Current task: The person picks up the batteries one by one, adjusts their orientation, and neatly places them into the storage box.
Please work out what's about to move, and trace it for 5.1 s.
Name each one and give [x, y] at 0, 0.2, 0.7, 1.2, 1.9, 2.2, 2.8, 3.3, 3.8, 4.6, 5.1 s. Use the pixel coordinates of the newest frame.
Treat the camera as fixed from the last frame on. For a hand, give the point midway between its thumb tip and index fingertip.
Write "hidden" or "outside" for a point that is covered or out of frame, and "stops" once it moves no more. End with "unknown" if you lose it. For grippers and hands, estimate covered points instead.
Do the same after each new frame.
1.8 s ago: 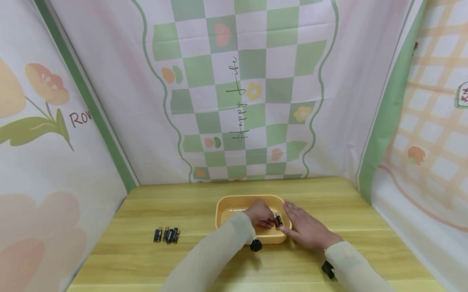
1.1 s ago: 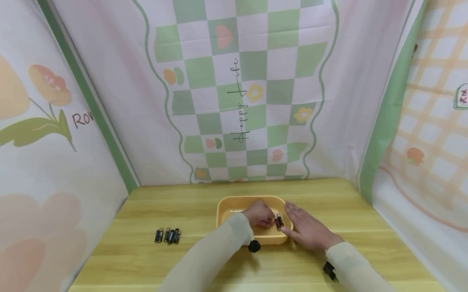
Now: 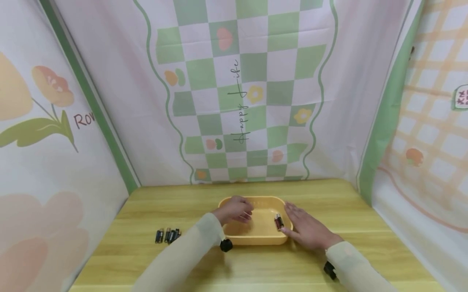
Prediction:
left hand: [263, 209] [259, 208] [246, 206] [228, 203] [206, 207] [198, 209] [183, 216] [174, 220] [170, 226] [167, 232] [167, 233]

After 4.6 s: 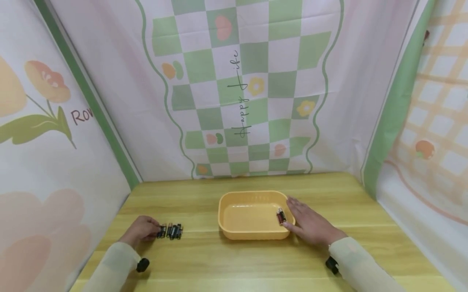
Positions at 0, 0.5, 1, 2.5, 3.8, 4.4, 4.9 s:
dark blue battery: [159, 231] [159, 231] [157, 231] [155, 229] [171, 216] [178, 212] [187, 209]
left hand: [169, 229] [168, 230] [165, 228] [165, 225] [182, 212] [189, 208] [199, 205]

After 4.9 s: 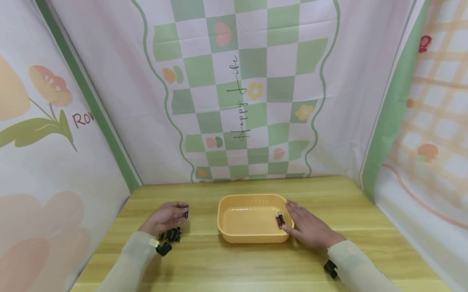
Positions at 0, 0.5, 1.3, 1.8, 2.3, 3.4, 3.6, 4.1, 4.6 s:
dark blue battery: [186, 212] [195, 210] [208, 208] [215, 206] [226, 205] [253, 214] [258, 214] [264, 216] [269, 221]
left hand: [198, 208] [206, 206] [219, 205] [227, 203] [236, 202] [265, 211] [269, 211] [275, 214] [281, 218]

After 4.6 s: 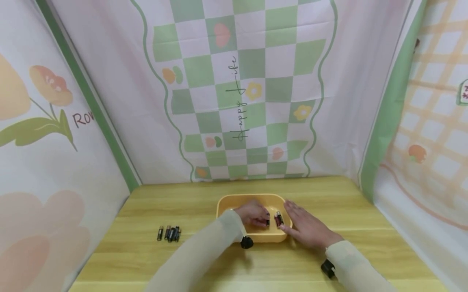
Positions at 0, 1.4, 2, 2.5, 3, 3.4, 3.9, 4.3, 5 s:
left hand: [279, 217] [283, 219] [282, 218] [274, 214] [266, 213] [253, 206] [227, 202] [213, 207] [188, 213]

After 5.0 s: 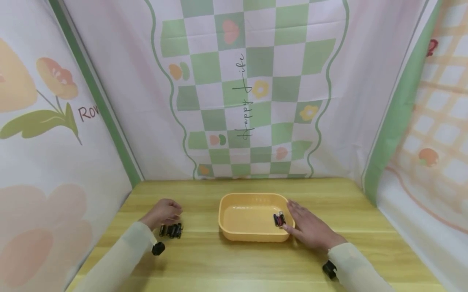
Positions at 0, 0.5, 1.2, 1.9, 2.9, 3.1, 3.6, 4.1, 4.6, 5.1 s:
black and gold battery: [162, 230] [162, 230] [162, 230] [163, 231] [162, 230] [162, 229] [164, 223] [168, 218] [178, 214] [191, 208]
left hand: [191, 210] [179, 215] [172, 225] [173, 228] [174, 227] [173, 226] [176, 220] [180, 214] [189, 209] [201, 204]

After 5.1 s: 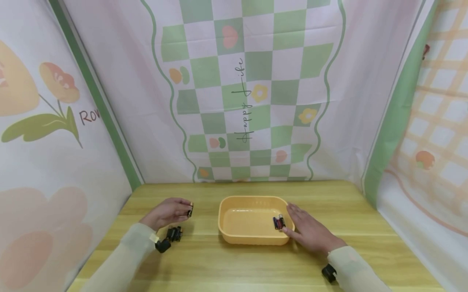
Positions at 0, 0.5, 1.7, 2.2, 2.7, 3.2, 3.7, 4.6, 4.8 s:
black and gold battery: [190, 210] [201, 206] [231, 206] [241, 207] [250, 210] [255, 213] [261, 217] [269, 223] [271, 224]
left hand: [200, 206] [212, 203] [242, 202] [253, 204] [261, 207] [267, 210] [272, 214] [280, 221] [281, 222]

